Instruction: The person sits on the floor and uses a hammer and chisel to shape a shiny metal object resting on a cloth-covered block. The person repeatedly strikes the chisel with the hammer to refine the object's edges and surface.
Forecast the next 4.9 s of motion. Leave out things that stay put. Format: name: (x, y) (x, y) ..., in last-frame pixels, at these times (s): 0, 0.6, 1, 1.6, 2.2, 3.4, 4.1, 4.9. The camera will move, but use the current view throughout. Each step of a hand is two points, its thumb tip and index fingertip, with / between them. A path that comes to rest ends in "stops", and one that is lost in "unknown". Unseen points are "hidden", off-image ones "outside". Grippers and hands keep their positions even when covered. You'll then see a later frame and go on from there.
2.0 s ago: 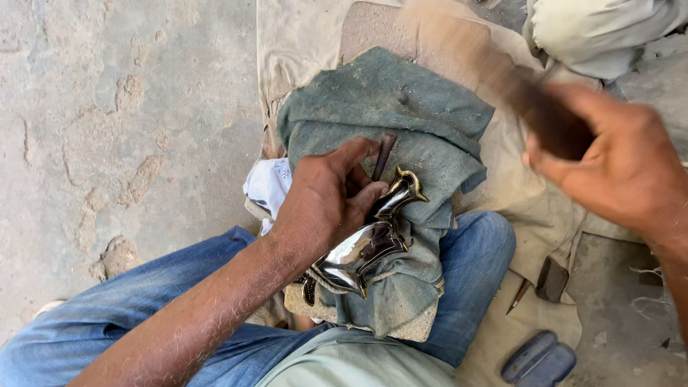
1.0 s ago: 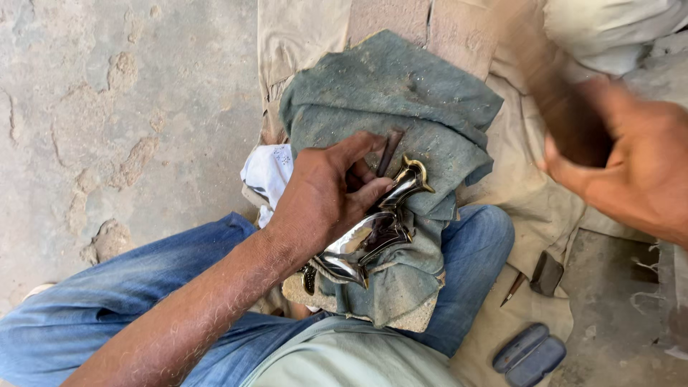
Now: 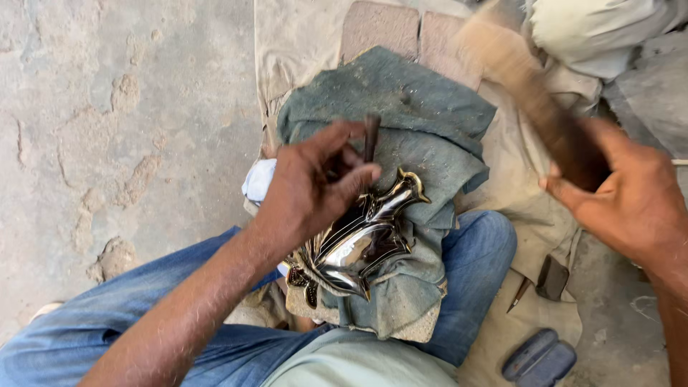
wooden mallet stick: (537, 108) (545, 77) (484, 132) (520, 164) (460, 220) (629, 246) (594, 159) (670, 91)
small steel chisel: (370, 145) (382, 155) (383, 153) (310, 198) (310, 321) (391, 147) (431, 144) (415, 118)
shiny metal vase: (353, 241) (353, 241) (353, 241) (353, 241) (358, 246) (381, 240) stops
left hand: (375, 182)/(373, 144) (386, 175)/(384, 151) (383, 174)/(383, 154) (308, 223)/(314, 195) (307, 300)/(321, 286) (398, 174)/(408, 139) (409, 169)/(442, 122) (391, 162)/(410, 113)
right hand: (545, 182)/(554, 146) (524, 139)/(548, 83) (530, 162)/(516, 117) (489, 252)/(494, 199) (412, 283)/(430, 223) (541, 304)/(572, 241) (605, 243)/(607, 188) (619, 193)/(631, 118)

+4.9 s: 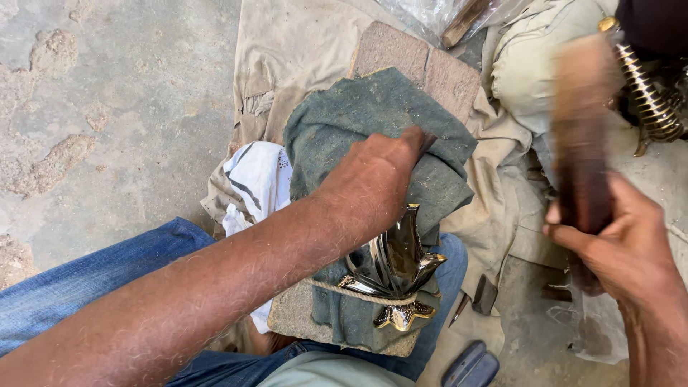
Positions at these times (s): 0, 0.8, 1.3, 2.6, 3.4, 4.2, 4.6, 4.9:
wooden mallet stick: (584, 161) (581, 106) (551, 119) (640, 103) (545, 192) (557, 98) (537, 71) (580, 54)
small steel chisel: (424, 147) (415, 142) (412, 146) (400, 166) (408, 176) (382, 168) stops
left hand: (396, 182)/(419, 142) (395, 173)/(401, 151) (393, 177)/(404, 141) (389, 190)/(404, 145) (400, 195)/(418, 150) (382, 191)/(382, 143) (379, 187)/(377, 143) (381, 190)/(372, 149)
right hand: (548, 228)/(558, 176) (543, 173)/(540, 127) (550, 183)/(545, 140) (581, 145)/(615, 87) (544, 244)/(553, 225) (559, 186)/(569, 119) (555, 165)/(537, 100) (553, 135)/(547, 98)

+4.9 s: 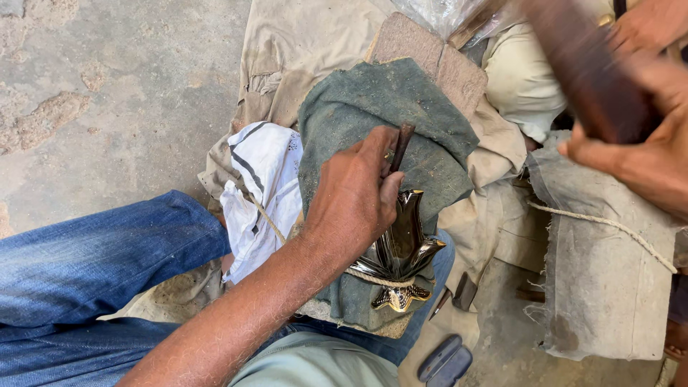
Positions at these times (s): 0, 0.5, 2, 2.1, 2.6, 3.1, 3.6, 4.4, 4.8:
wooden mallet stick: (589, 70) (523, 85) (600, 84) (511, 129) (633, 105) (586, 125) (683, 163) (508, 161) (486, 176)
small steel chisel: (399, 152) (391, 151) (395, 154) (391, 155) (393, 165) (393, 164) (383, 166) (394, 170) (352, 175)
left hand: (397, 179)/(394, 138) (395, 177)/(386, 139) (393, 182)/(393, 139) (394, 182)/(390, 142) (392, 187)/(394, 141) (392, 188)/(397, 144) (388, 188)/(380, 150) (385, 195)/(391, 153) (367, 189)/(359, 149)
right hand: (556, 142)/(553, 108) (554, 127)/(549, 88) (576, 166)/(581, 124) (583, 160)/(558, 112) (571, 176)/(579, 132) (558, 196)/(564, 136) (600, 162)/(627, 131) (567, 222)/(554, 168) (555, 226)/(552, 189)

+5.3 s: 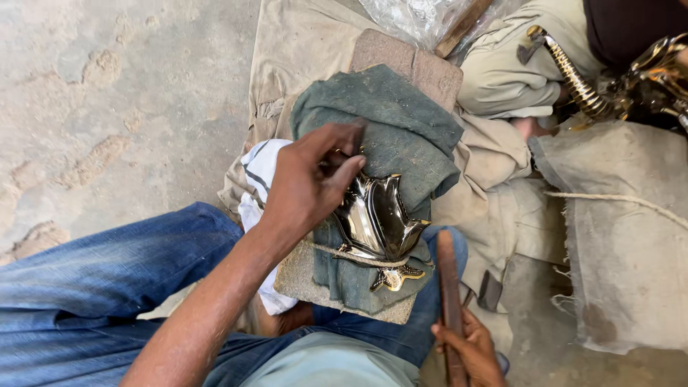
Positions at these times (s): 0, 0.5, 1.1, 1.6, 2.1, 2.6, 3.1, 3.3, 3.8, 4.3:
wooden mallet stick: (450, 306) (506, 196) (501, 169) (426, 301) (381, 331) (381, 331) (381, 331) (390, 284) (459, 304) (536, 208)
small steel chisel: (353, 148) (404, 148) (402, 149) (367, 151) (366, 170) (361, 154) (337, 152) (349, 159) (403, 158) (405, 151)
shiny metal vase: (375, 219) (375, 219) (375, 219) (375, 219) (378, 252) (390, 248) (374, 240) (368, 234) stops
left hand: (358, 164)/(352, 140) (393, 169)/(406, 129) (389, 171)/(408, 133) (358, 170)/(363, 140) (365, 196)/(367, 163) (371, 174)/(373, 146) (344, 174)/(344, 152) (351, 180)/(355, 154) (390, 180)/(408, 146) (387, 173)/(406, 138)
right hand: (437, 329)/(445, 305) (479, 235)/(493, 212) (485, 223)/(493, 183) (419, 323)/(437, 294) (391, 309)/(403, 287) (393, 333)/(394, 314) (418, 244)/(423, 234) (395, 241)/(397, 221) (436, 305)/(443, 291) (491, 248)/(511, 201)

